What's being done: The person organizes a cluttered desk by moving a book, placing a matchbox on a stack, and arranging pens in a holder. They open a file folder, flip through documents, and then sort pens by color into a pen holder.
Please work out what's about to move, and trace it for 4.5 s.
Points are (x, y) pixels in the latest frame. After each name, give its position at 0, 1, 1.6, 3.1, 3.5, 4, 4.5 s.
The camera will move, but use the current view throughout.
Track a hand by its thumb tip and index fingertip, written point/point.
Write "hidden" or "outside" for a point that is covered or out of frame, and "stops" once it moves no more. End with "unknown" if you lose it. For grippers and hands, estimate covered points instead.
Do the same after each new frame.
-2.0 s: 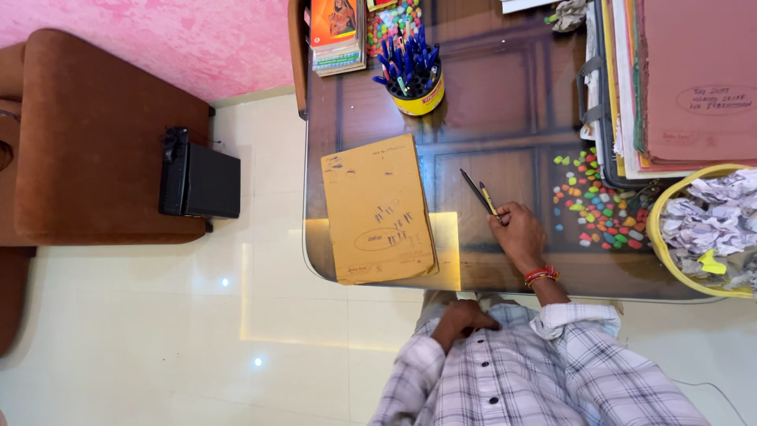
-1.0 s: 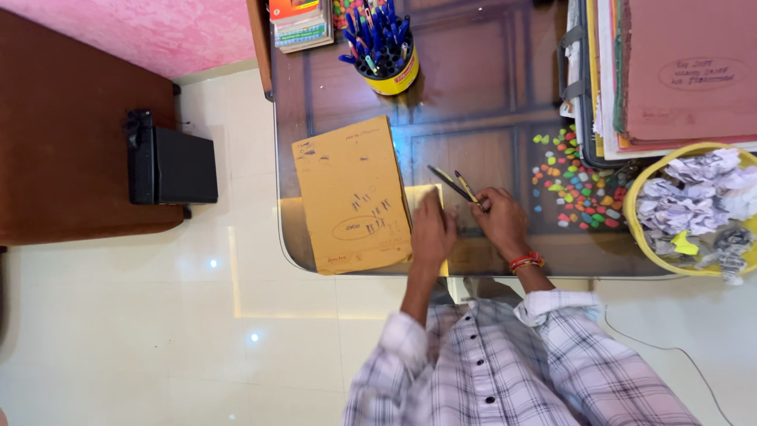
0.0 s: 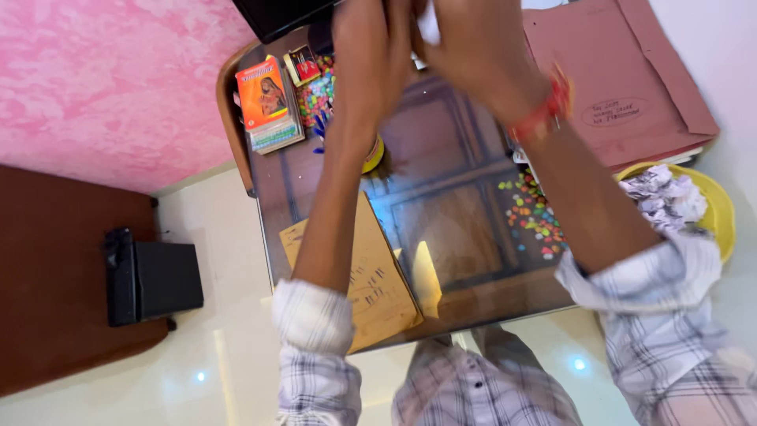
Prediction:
yellow pen holder full of pens: (368, 149) (368, 149) (368, 149) (380, 168) (443, 221) stops
black pen: (422, 204) (412, 266) (427, 233) hidden (459, 270) (459, 270) (477, 270)
yellow patterned pen: hidden hidden (467, 245) hidden (453, 247) (492, 243) (490, 234)
clear pen with blue cap: hidden hidden hidden hidden (391, 271) (424, 277) (423, 269)
left hand: (399, 46)/(385, 5) (420, 267)/(422, 261) (426, 252)/(435, 245) (356, 183)/(350, 174) (411, 268)/(406, 264) (416, 257)/(402, 253) (466, 289)/(459, 281)
right hand: (426, 52)/(446, 46) (433, 267)/(435, 260) (452, 266)/(458, 256) (389, 177)/(388, 157) (481, 216)/(490, 196) (491, 251)/(497, 251) (487, 233)/(493, 225)

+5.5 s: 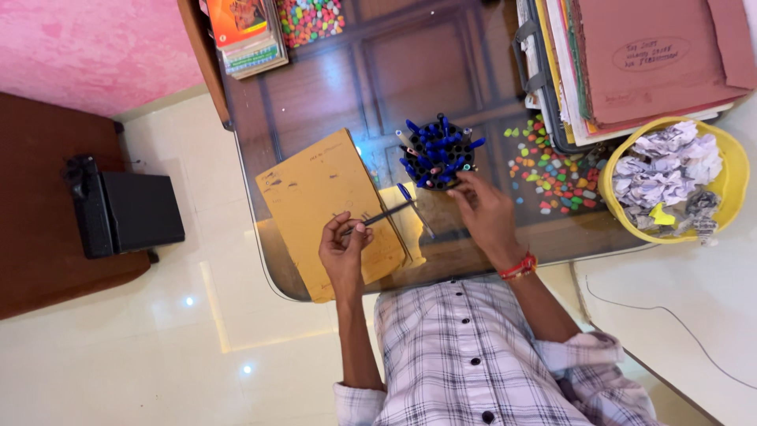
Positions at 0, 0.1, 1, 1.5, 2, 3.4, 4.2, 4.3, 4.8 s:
black pen: (381, 217) (395, 215) (497, 138) (470, 138) (467, 127) (468, 131) (462, 130) (467, 123) hidden
left hand: (360, 225)/(350, 214) (366, 220)/(356, 209) (428, 209)/(419, 213) (427, 210)/(417, 218) (427, 210)/(416, 217) (425, 210)/(416, 218) (424, 210)/(415, 217) (421, 209)/(412, 209) (422, 174)/(418, 158)
right hand: (452, 190)/(459, 175) (456, 188)/(460, 179) (492, 143)/(508, 125) (463, 142)/(471, 126) (469, 136)/(471, 129) (460, 125)/(466, 120) (460, 139)/(465, 127) (472, 134)/(477, 119) (468, 146)/(489, 112)

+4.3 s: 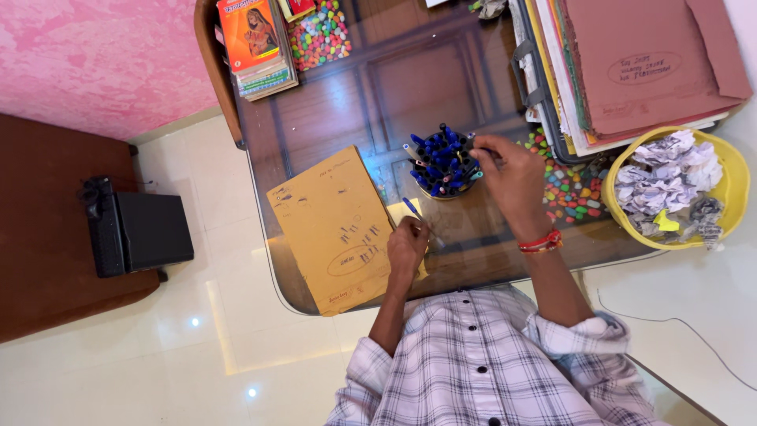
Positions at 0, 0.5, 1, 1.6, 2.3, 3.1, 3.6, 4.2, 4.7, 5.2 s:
dark pen with pink end: hidden hidden hidden hidden hidden (399, 211) (429, 217) (443, 203) (436, 200) hidden
pen with white end: hidden hidden hidden hidden hidden hidden hidden (465, 176) (488, 164) (476, 173)
left hand: (427, 224)/(418, 225) (428, 190)/(424, 175) (437, 207)/(436, 171) (452, 189)/(450, 175) (449, 205)/(450, 191) (387, 217)/(381, 209) (430, 220)/(425, 209) (444, 206)/(441, 199) (436, 211)/(436, 203) (432, 220)/(424, 226)
right hand: (476, 151)/(481, 137) (472, 163)/(492, 130) (478, 178)/(495, 146) (465, 195)/(465, 169) (472, 194)/(476, 184) (468, 185)/(475, 177) (468, 187)/(464, 177) (466, 180)/(469, 170) (489, 167)/(496, 157) (479, 181)/(482, 174)

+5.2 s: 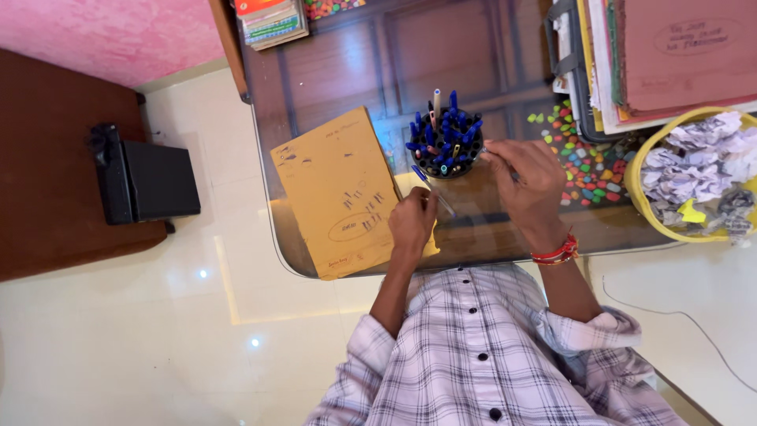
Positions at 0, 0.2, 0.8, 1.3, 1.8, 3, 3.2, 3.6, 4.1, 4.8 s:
yellow pen holder full of pens: (447, 144) (447, 144) (447, 144) (447, 144) (447, 144) (447, 144) (447, 144) (447, 144) (449, 156) (457, 159)
clear pen with blue cap: (433, 189) (432, 190) (408, 185) (421, 205) (447, 190) (305, 155) (304, 159) (290, 168) hidden hidden
pen with white end: (485, 144) (480, 152) (464, 165) hidden hidden hidden hidden hidden hidden hidden
pink pen: hidden hidden hidden hidden hidden (356, 198) (356, 201) (359, 203) (380, 208) (435, 195)
left hand: (435, 193)/(427, 198) (441, 190)/(429, 200) (422, 191)/(415, 193) (440, 201)/(439, 189) (425, 158)/(418, 148) (339, 193)/(343, 186) (341, 194)/(345, 187) (344, 196)/(348, 189) (373, 199)/(376, 191) (426, 198)/(423, 178)
right hand: (487, 153)/(491, 145) (485, 154)/(491, 146) (472, 169)/(472, 158) (447, 201)/(447, 180) (466, 182)/(471, 162) (424, 161)/(424, 146) (421, 164)/(421, 150) (413, 175)/(410, 163) (441, 196)/(442, 187) (437, 204)/(433, 192)

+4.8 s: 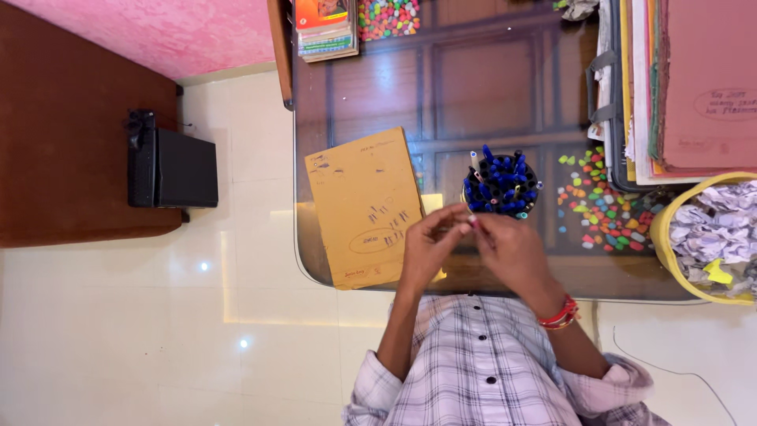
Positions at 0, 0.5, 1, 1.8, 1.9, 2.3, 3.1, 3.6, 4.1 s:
pink pen: (472, 221) (530, 210) (530, 183) (505, 179) (503, 180) (496, 179) hidden hidden hidden
clear pen with blue cap: hidden hidden (430, 188) (421, 204) (423, 203) (431, 204) (443, 207) (527, 197) (541, 203)
left hand: (464, 223)/(462, 203) (475, 198)/(470, 174) (429, 190)/(422, 177) (408, 205)/(400, 194) (410, 204)/(402, 194) (417, 205)/(410, 192) (432, 210)/(427, 197) (467, 187)/(463, 166) (441, 191)/(435, 177)
right hand: (474, 230)/(471, 218) (528, 207)/(554, 172) (532, 181)/(556, 155) (509, 176)/(509, 165) (509, 175)/(508, 165) (504, 175)/(506, 166) (503, 196)/(490, 176) (524, 199)/(538, 166) (536, 207)/(560, 181)

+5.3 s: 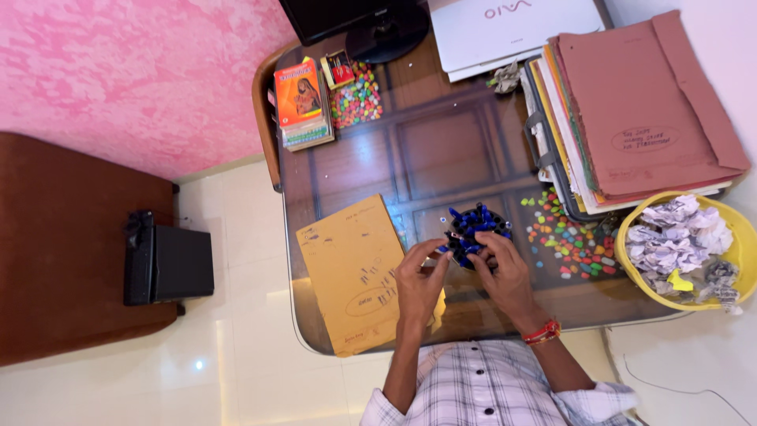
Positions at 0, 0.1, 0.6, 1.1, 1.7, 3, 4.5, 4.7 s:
yellow pen holder full of pens: (477, 237) (476, 237) (484, 235) (483, 236) (489, 248) (492, 248) (480, 245) (475, 248)
clear pen with blue cap: hidden hidden hidden hidden hidden hidden (432, 227) (415, 229)
left hand: (450, 253)/(444, 240) (453, 253)/(447, 240) (450, 245)/(445, 232) (452, 262)/(457, 241) (453, 248)/(450, 235) (457, 241)/(454, 211) (424, 229)/(425, 218) (405, 231)/(406, 222)
right hand: (471, 256)/(478, 236) (471, 257)/(477, 239) (525, 227)/(533, 209) (516, 228)/(514, 214) (513, 240)/(511, 215) (518, 240)/(514, 214) (508, 239)/(506, 217) (502, 240)/(502, 218)

